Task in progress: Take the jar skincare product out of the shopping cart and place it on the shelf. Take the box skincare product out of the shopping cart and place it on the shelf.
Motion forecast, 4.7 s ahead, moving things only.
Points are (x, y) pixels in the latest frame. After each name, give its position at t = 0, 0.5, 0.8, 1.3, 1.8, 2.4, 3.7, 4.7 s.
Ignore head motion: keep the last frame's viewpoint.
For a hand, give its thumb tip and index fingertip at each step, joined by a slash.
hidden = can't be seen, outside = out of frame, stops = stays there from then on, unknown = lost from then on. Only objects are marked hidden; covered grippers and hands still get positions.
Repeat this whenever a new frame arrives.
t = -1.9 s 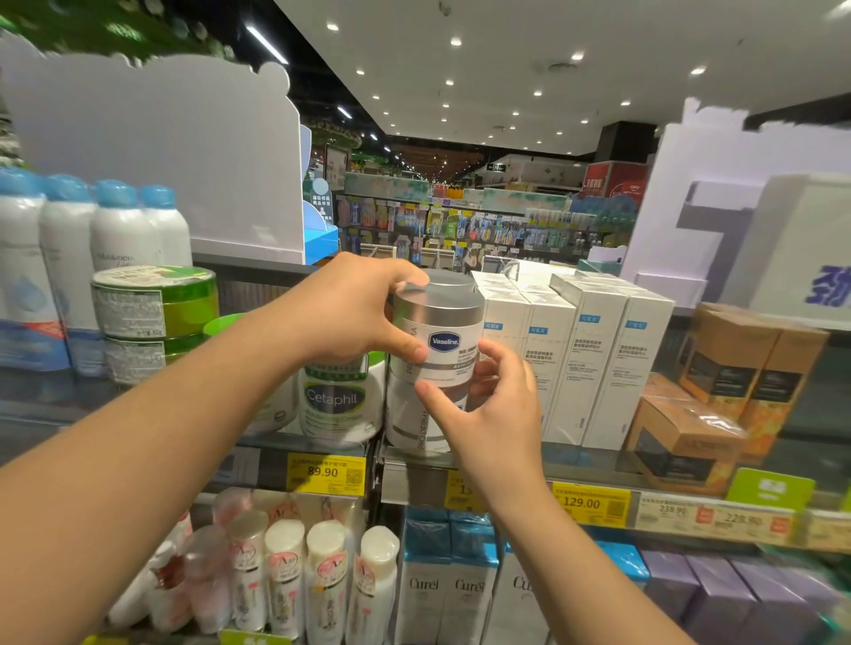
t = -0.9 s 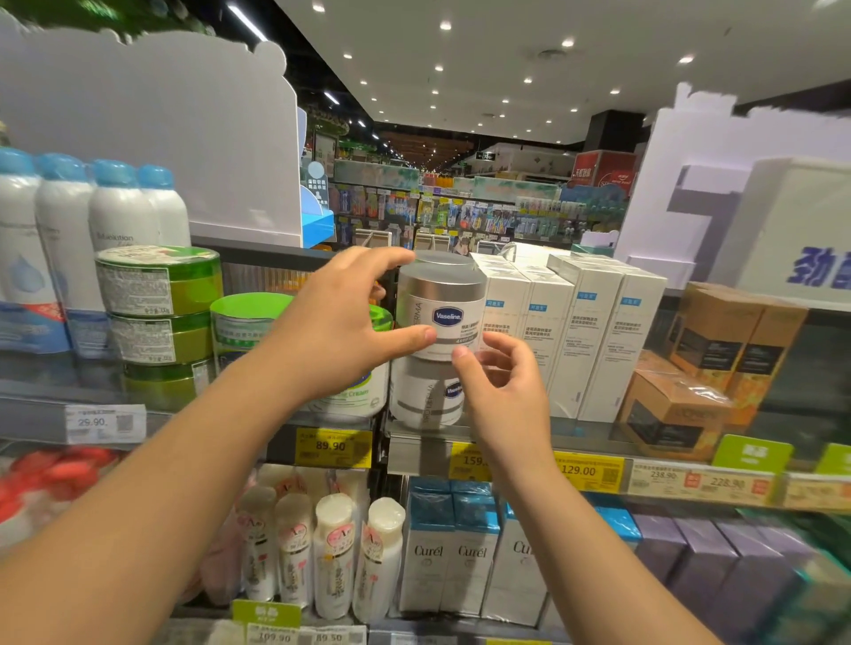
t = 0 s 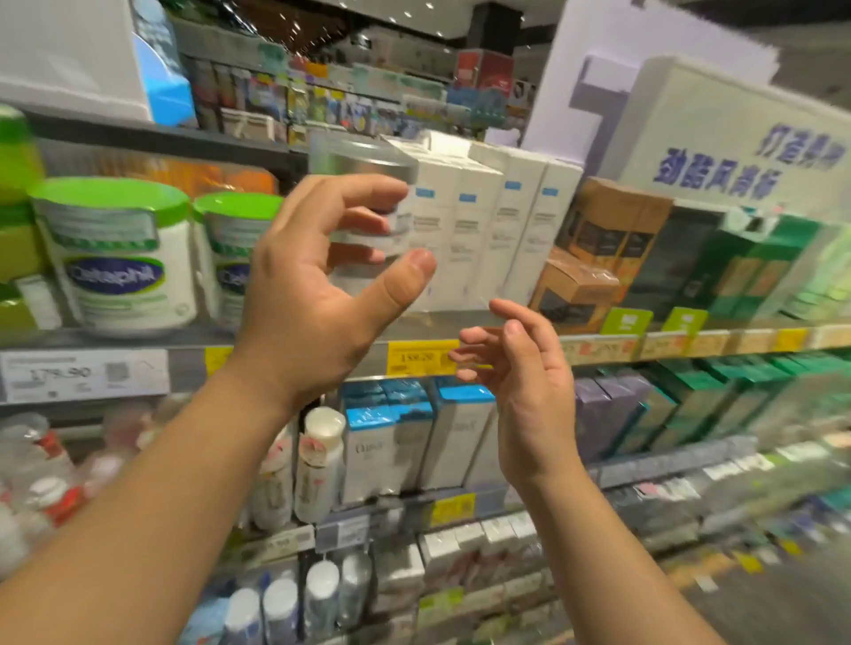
left hand: (423, 250)/(403, 196) outside outside outside outside outside outside outside
right hand: (506, 324)/(489, 307) outside outside outside outside outside outside outside

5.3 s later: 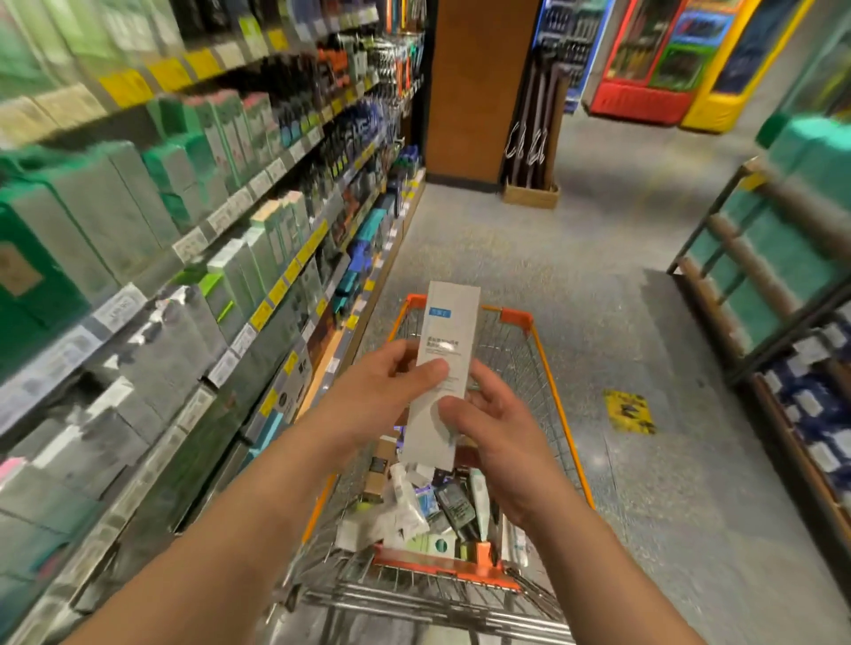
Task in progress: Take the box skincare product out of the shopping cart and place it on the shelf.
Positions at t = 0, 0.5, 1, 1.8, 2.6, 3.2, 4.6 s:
white skincare box with blue logo: (443, 374) (425, 353) (496, 349) hidden hidden hidden hidden
left hand: (441, 361)/(447, 347) (420, 352)/(416, 302) (497, 349)/(484, 290) outside unknown
right hand: (438, 408)/(441, 358) (416, 406)/(424, 321) (491, 380)/(501, 318) unknown

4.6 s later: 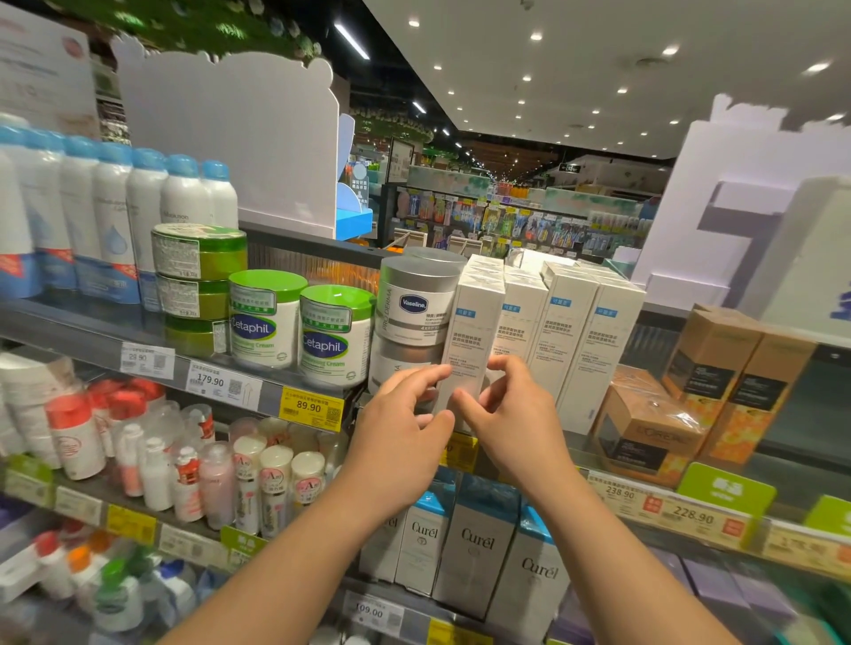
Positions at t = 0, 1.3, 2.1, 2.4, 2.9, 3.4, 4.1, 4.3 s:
left hand: (443, 405)/(450, 355) (670, 596)/(666, 568) unknown
right hand: (457, 387)/(482, 357) outside/(738, 609) unknown

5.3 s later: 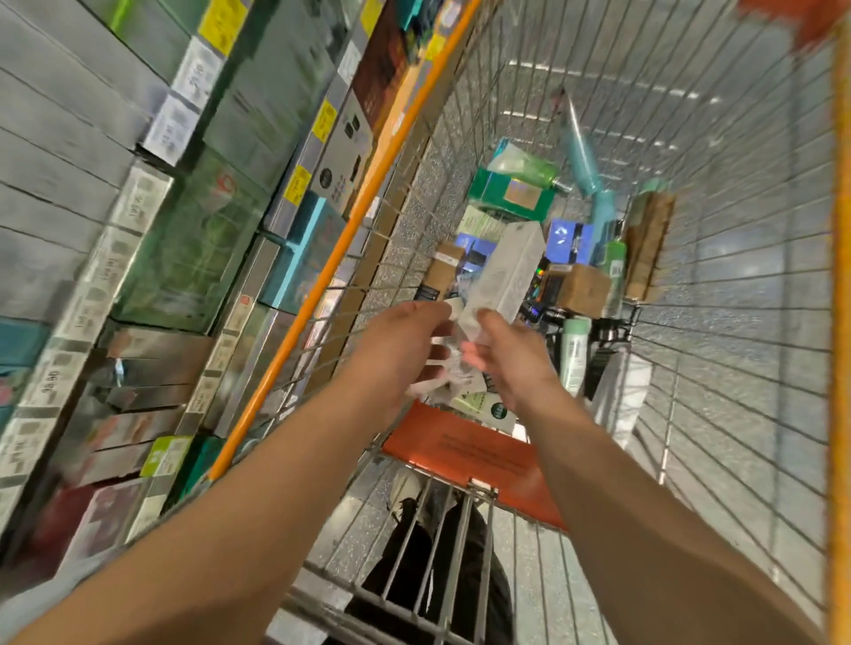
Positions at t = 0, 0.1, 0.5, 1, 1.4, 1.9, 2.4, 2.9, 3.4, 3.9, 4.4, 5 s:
tall white skincare box with blue logo: (503, 281) (509, 263) (487, 181) outside hidden hidden hidden hidden hidden hidden hidden hidden
left hand: (446, 305)/(452, 315) (453, 300)/(457, 308) (427, 252)/(444, 221) (190, 145)/outside unknown
right hand: (473, 312)/(478, 328) (474, 308)/(479, 313) (447, 308)/(454, 263) unknown

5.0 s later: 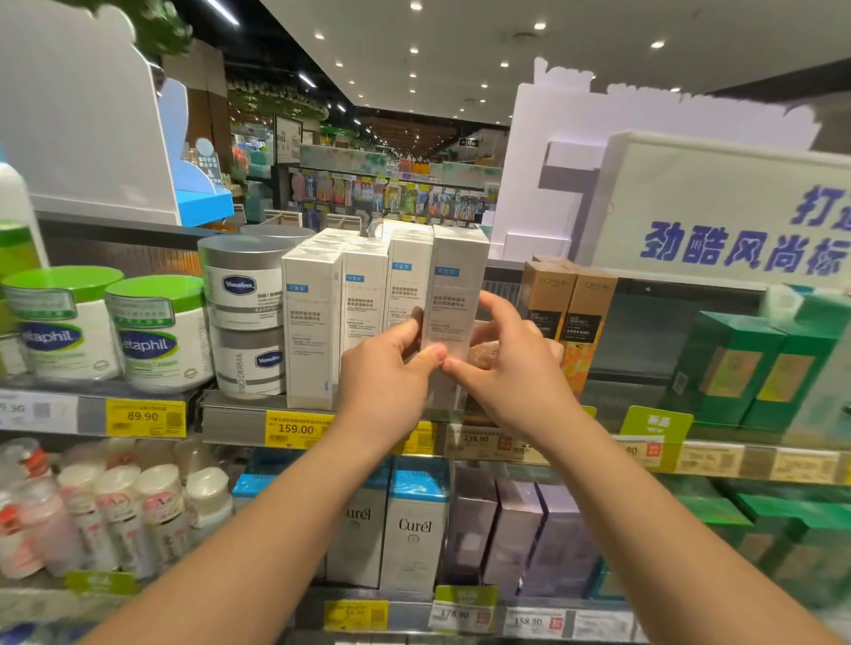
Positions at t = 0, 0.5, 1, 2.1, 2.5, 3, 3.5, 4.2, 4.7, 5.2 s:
tall white skincare box with blue logo: (452, 317) (453, 329) (452, 330) (444, 356) stops
left hand: (438, 339)/(439, 311) (441, 350)/(437, 321) (438, 357)/(423, 313) (449, 587)/(469, 592) outside unknown
right hand: (443, 349)/(469, 285) (445, 347)/(461, 298) (451, 340)/(468, 297) (554, 644)/(549, 619) outside unknown

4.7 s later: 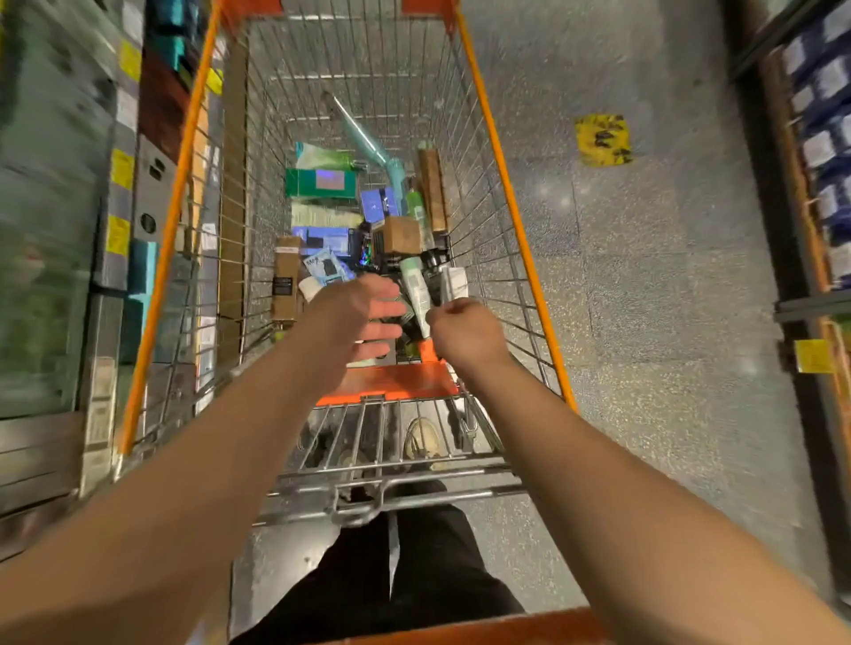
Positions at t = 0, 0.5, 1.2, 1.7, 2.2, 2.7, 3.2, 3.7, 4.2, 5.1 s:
white skincare box with blue logo: (455, 286) (455, 286) (449, 297) (404, 285) (344, 200) (66, 157) hidden hidden hidden hidden
left hand: (383, 281)/(402, 291) (369, 279)/(384, 291) (368, 287)/(381, 296) (338, 228)/(358, 237) (226, 165)/(240, 176) outside unknown
right hand: (432, 311)/(432, 323) (429, 311)/(453, 309) (427, 317)/(449, 326) (395, 296)/(385, 295) (339, 182)/(302, 210) (51, 16)/outside unknown

